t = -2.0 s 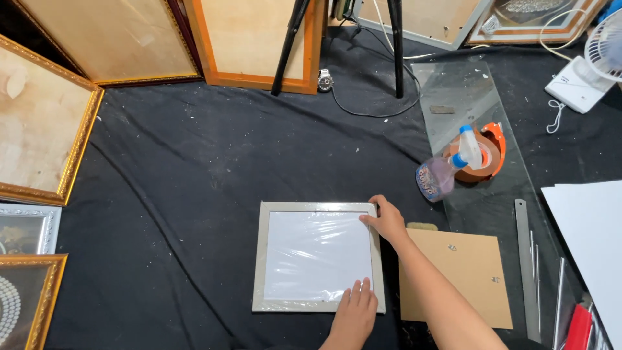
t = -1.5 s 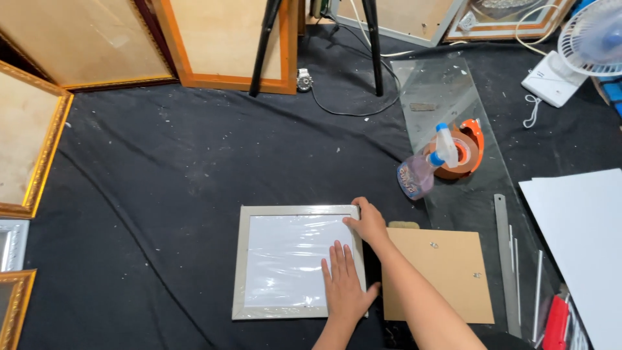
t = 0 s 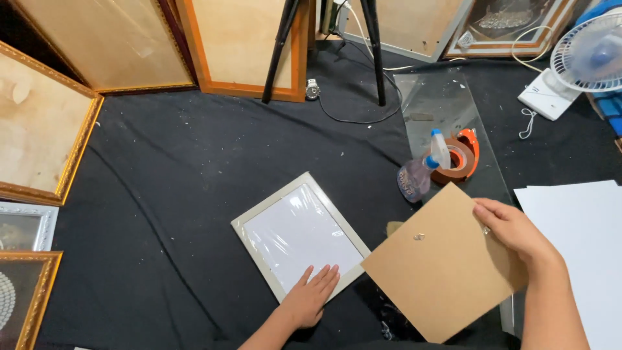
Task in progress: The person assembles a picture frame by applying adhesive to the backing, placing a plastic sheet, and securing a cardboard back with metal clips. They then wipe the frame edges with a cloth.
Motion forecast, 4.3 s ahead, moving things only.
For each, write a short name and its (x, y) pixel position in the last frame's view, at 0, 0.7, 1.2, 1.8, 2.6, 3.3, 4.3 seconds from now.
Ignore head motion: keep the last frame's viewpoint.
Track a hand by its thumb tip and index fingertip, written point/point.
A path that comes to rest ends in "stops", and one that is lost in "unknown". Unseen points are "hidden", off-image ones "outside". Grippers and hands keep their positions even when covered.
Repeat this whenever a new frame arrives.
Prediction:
light grey picture frame: (302, 243) (314, 247) (313, 246) (313, 248) (313, 246) (313, 246) (308, 244)
brown cardboard backing board: (447, 262) (349, 176) (361, 178) (364, 174) (359, 183) (363, 194) (351, 198)
left hand: (322, 308)/(340, 276) (257, 285)/(286, 281) (269, 292)/(297, 278) (291, 255)/(279, 257) (285, 251)/(276, 246) (313, 227)/(296, 212) (308, 287)/(281, 233)
right hand: (476, 208)/(464, 205) (367, 131)/(362, 129) (378, 133)/(377, 132) (384, 130)/(383, 130) (376, 138)/(374, 136) (389, 153)/(388, 151) (373, 155)/(372, 154)

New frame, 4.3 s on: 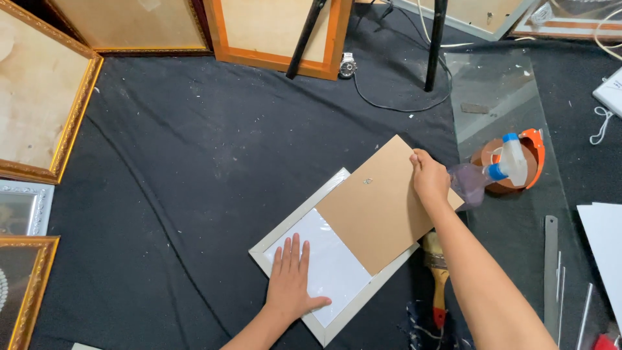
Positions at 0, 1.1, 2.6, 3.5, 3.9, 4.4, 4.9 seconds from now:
brown cardboard backing board: (387, 204) (346, 241) (333, 254) (333, 258) (333, 258) (329, 261) (328, 260)
left hand: (331, 301)/(306, 242) (280, 292)/(299, 276) (285, 297)/(295, 285) (299, 281)/(282, 247) (297, 279)/(279, 244) (370, 261)/(389, 247) (372, 266)/(388, 247)
right hand: (417, 156)/(414, 152) (376, 191)/(374, 188) (359, 216)/(362, 198) (392, 261)/(402, 248) (389, 264)/(399, 255) (383, 277)/(393, 260) (378, 277)/(391, 261)

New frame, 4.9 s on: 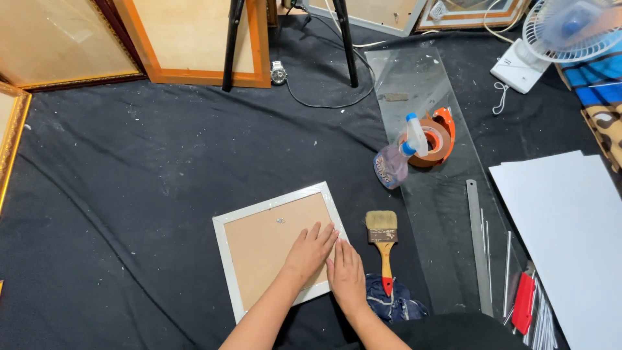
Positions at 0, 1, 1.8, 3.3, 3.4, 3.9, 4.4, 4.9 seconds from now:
light grey picture frame: (284, 252) (287, 247) (300, 244) (297, 246) stops
brown cardboard backing board: (282, 252) (288, 249) (299, 244) stops
wide paintbrush with red-tipped handle: (384, 247) (382, 244) (367, 283) (365, 288) stops
left hand: (325, 250)/(337, 231) (246, 285)/(221, 290) (289, 300)/(272, 269) (305, 329)/(285, 285) (300, 331)/(284, 287) (295, 302)/(289, 275) unknown
right hand: (329, 258)/(338, 241) (379, 268)/(370, 264) (318, 293)/(325, 286) (315, 287)/(319, 284) (316, 288)/(322, 285) (313, 293)/(322, 289) (312, 287)/(321, 288) (308, 290)/(319, 288)

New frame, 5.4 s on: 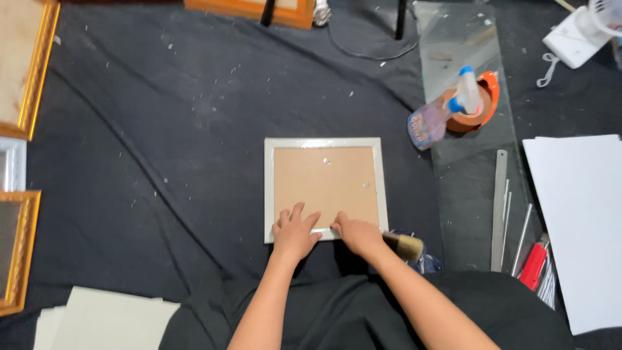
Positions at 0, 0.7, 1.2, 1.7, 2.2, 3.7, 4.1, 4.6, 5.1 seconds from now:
wide paintbrush with red-tipped handle: (388, 240) (380, 243) (379, 245) (379, 248) (393, 192) (366, 179) (333, 190) (318, 188) (334, 192)
left hand: (319, 234)/(316, 215) (298, 218)/(274, 191) (298, 218)/(274, 191) (297, 218)/(274, 191) (304, 219)/(275, 190) (305, 219)/(271, 187) (282, 208)/(267, 184) stops
right hand: (334, 224)/(341, 226) (380, 202)/(372, 214) (374, 204)/(374, 215) (375, 207)/(377, 216) (353, 167)/(358, 173) (336, 158)/(335, 154) (293, 192)/(297, 187) (290, 187)/(290, 187) (288, 185)/(297, 187)

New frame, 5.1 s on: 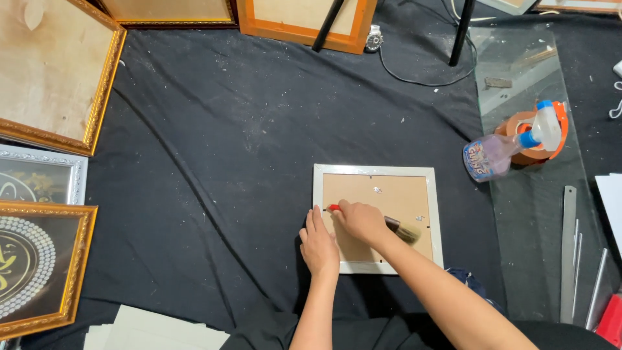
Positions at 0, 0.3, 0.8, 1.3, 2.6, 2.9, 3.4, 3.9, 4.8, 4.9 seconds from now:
wide paintbrush with red-tipped handle: (385, 223) (379, 225) (369, 238) (447, 239) (414, 252) (444, 269) (444, 237) (445, 214) (397, 192) (367, 187)
left hand: (331, 236)/(316, 208) (330, 237)/(313, 210) (326, 239)/(313, 212) (324, 230)/(304, 216) (314, 232)/(307, 226) (315, 233)/(309, 227) (319, 230)/(313, 225) (319, 231)/(313, 226) (319, 226)/(315, 220) (319, 226)/(315, 220)
right hand: (336, 213)/(345, 215) (338, 219)/(341, 217) (335, 221)/(334, 221) (449, 229)/(449, 226) (412, 257)/(409, 250) (440, 254)/(438, 246) (448, 207)/(459, 217) (455, 207)/(456, 216) (401, 184)/(405, 178) (369, 186)/(371, 181)

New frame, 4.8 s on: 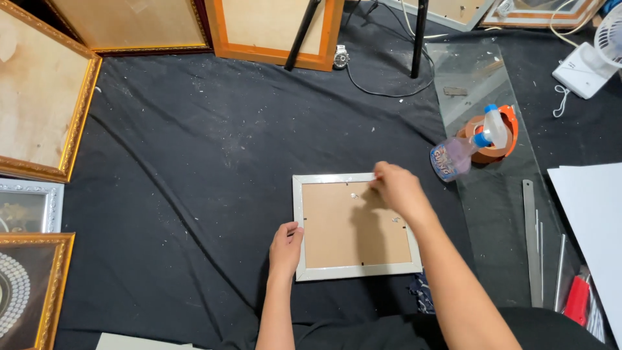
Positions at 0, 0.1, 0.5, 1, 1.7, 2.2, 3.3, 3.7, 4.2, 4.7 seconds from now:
wide paintbrush with red-tipped handle: (372, 192) (344, 189) (301, 184) (334, 209) (359, 241) (463, 207) (457, 219) stops
dark blue patterned cloth: (447, 290) (447, 290) (447, 290) (447, 290) (447, 290) (447, 290) (490, 254) (461, 255) (474, 270) (361, 277)
left hand: (300, 230)/(297, 225) (301, 229)/(297, 224) (287, 225)/(285, 220) (282, 225)/(280, 220) (282, 228)/(278, 223) (286, 240)/(281, 234) (308, 248)/(301, 243) (313, 251)/(306, 246) (296, 244)/(289, 241) (300, 260)/(291, 250)
right hand: (374, 185)/(377, 179) (345, 188)/(346, 183) (310, 177)/(312, 175) (342, 199)/(339, 203) (372, 226)/(368, 230) (464, 230)/(459, 223) (497, 224)/(492, 226) (453, 243)/(465, 239) (475, 240)/(465, 236) (335, 276)/(330, 265)

